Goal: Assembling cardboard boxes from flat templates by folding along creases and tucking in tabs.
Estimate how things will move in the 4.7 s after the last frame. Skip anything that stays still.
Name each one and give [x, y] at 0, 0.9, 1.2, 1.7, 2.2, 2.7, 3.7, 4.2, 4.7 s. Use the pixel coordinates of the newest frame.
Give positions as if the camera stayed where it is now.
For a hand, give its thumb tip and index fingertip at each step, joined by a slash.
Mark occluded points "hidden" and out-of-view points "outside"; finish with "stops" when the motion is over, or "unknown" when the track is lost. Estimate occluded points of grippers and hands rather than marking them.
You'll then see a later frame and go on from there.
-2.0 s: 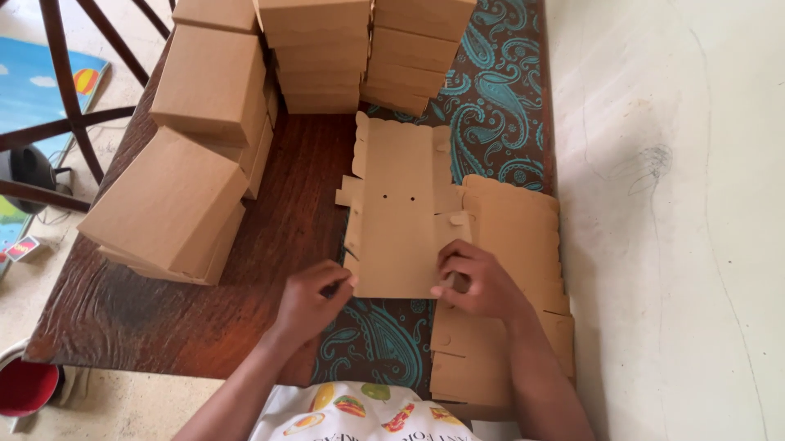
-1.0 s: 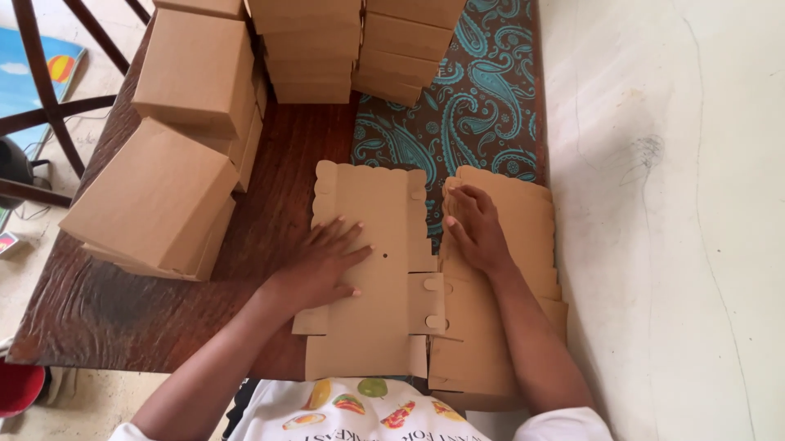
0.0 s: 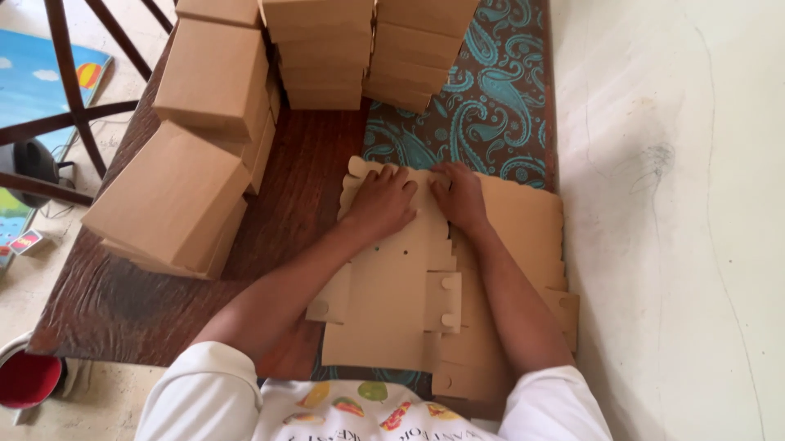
brown cardboard box template: [389, 262] [390, 259] [391, 258] [394, 245] stops
left hand: [412, 211]/[408, 191] [423, 220]/[436, 200] [423, 219]/[428, 202] [432, 239]/[442, 213] [416, 209]/[416, 195] [388, 182]/[381, 136] [394, 186]/[373, 153] [371, 192]/[358, 149] [393, 244]/[393, 205]
right hand: [439, 178]/[433, 164] [443, 171]/[440, 161] [442, 179]/[435, 164] [448, 164]/[449, 160] [433, 168]/[435, 160] [428, 179]/[425, 172] [433, 181]/[443, 165] [436, 191]/[455, 162] [401, 235]/[411, 197]

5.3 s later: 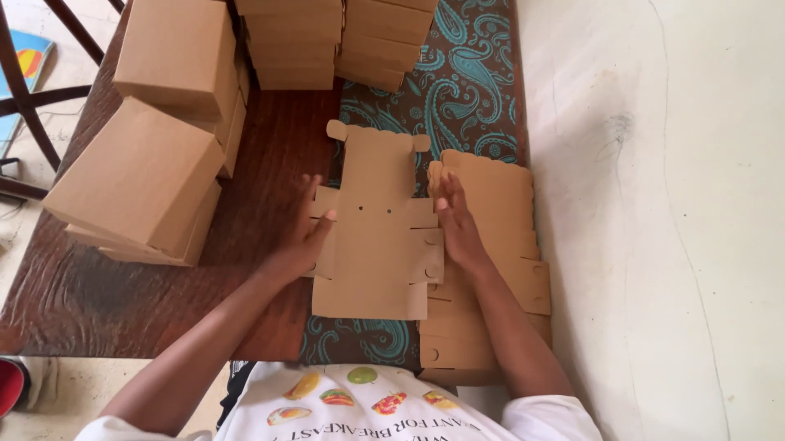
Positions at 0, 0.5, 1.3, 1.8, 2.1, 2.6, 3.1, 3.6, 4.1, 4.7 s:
left hand: [332, 212]/[320, 178] [367, 219]/[375, 184] [302, 230]/[318, 197] [379, 299]/[355, 248] [379, 302]/[367, 254] [378, 303]/[385, 259] [301, 299]/[303, 270] [347, 251]/[350, 220] [362, 241]/[362, 206] [352, 201]/[344, 167]
right hand: [443, 198]/[448, 175] [400, 207]/[400, 175] [472, 233]/[456, 195] [387, 298]/[404, 242] [357, 303]/[381, 249] [365, 302]/[380, 256] [426, 294]/[439, 260] [395, 243]/[412, 208] [403, 235]/[415, 205] [398, 192]/[404, 160]

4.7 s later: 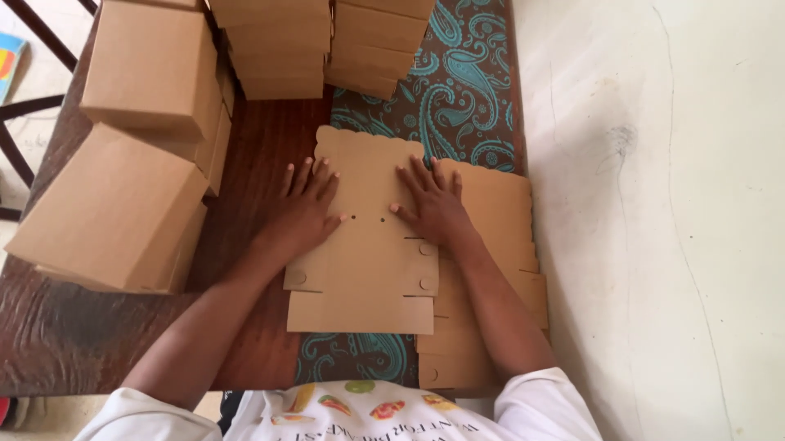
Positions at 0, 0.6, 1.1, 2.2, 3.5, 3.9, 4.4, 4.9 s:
left hand: [344, 213]/[336, 176] [398, 190]/[398, 168] [398, 190]/[398, 170] [399, 190]/[410, 152] [398, 192]/[408, 160] [398, 192]/[408, 160] [400, 195]/[409, 162] [402, 192]/[414, 159]
right hand: [392, 201]/[399, 167] [412, 155]/[416, 125] [408, 165]/[408, 126] [414, 158]/[415, 129] [414, 160]/[408, 144] [412, 160]/[406, 146] stops

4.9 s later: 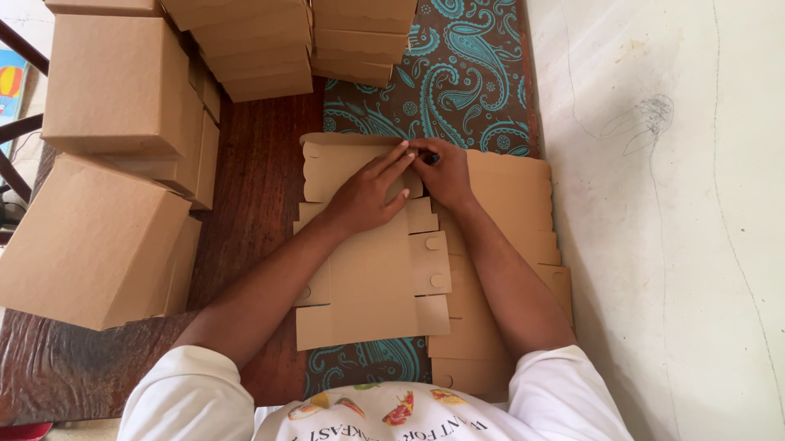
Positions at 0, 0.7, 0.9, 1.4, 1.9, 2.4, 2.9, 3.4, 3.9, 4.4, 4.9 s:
left hand: [404, 192]/[415, 155] [403, 188]/[412, 152] [403, 190]/[413, 151] [400, 182]/[408, 146] [321, 149]/[309, 119] [316, 146]/[318, 135] [311, 141]/[311, 133] [327, 142]/[322, 136] [317, 151]/[318, 131] [314, 145]/[306, 133] [319, 145]/[312, 136]
right hand: [409, 151]/[409, 139] [418, 149]/[417, 134] [414, 150]/[416, 139] [405, 152]/[409, 144] [401, 155]/[403, 147] [339, 198]/[327, 171] [331, 196]/[317, 166] [333, 194]/[329, 174] [334, 186]/[326, 147] [335, 181]/[327, 151] [330, 187]/[324, 146]

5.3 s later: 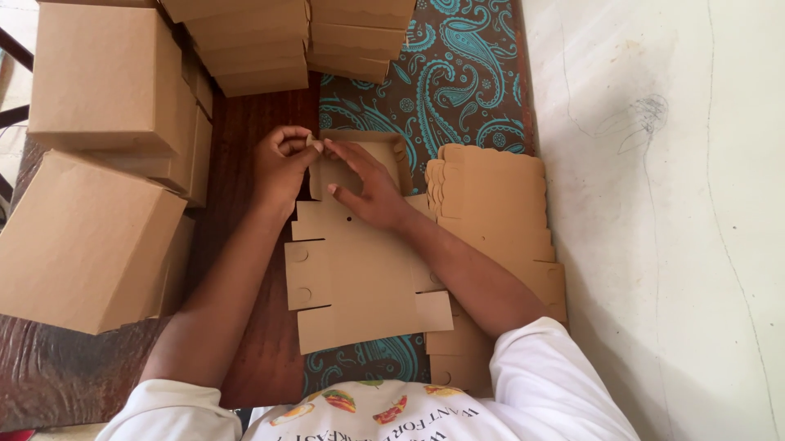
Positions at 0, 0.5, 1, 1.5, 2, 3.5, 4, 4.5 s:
brown cardboard box template: [363, 230] [364, 230] [364, 230] [364, 229] [364, 230] [364, 232] [360, 209] [364, 205]
left hand: [317, 144]/[308, 132] [314, 147]/[306, 134] [315, 145]/[306, 134] [314, 145]/[310, 133] [314, 145]/[312, 137] [313, 151]/[311, 154] [324, 131]/[310, 114] [395, 267]/[400, 214]
right hand: [330, 185]/[326, 141] [330, 185]/[323, 144] [332, 181]/[323, 146] [334, 181]/[325, 144] [332, 185]/[325, 146] [328, 191]/[328, 139] [353, 165]/[354, 130] [428, 187]/[425, 166]

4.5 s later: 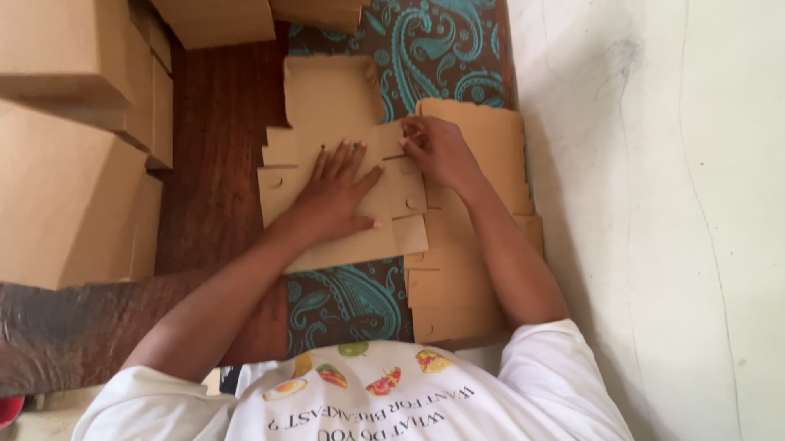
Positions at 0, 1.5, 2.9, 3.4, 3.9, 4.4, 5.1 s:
left hand: [376, 222]/[379, 169] [379, 200]/[392, 162] [374, 200]/[393, 157] [377, 205]/[398, 162] [378, 211]/[397, 166] [377, 211]/[397, 165] [377, 218]/[397, 170]
right hand: [407, 141]/[403, 120] [392, 171]/[393, 168] [414, 177]/[404, 151] [402, 168]/[398, 152] stops

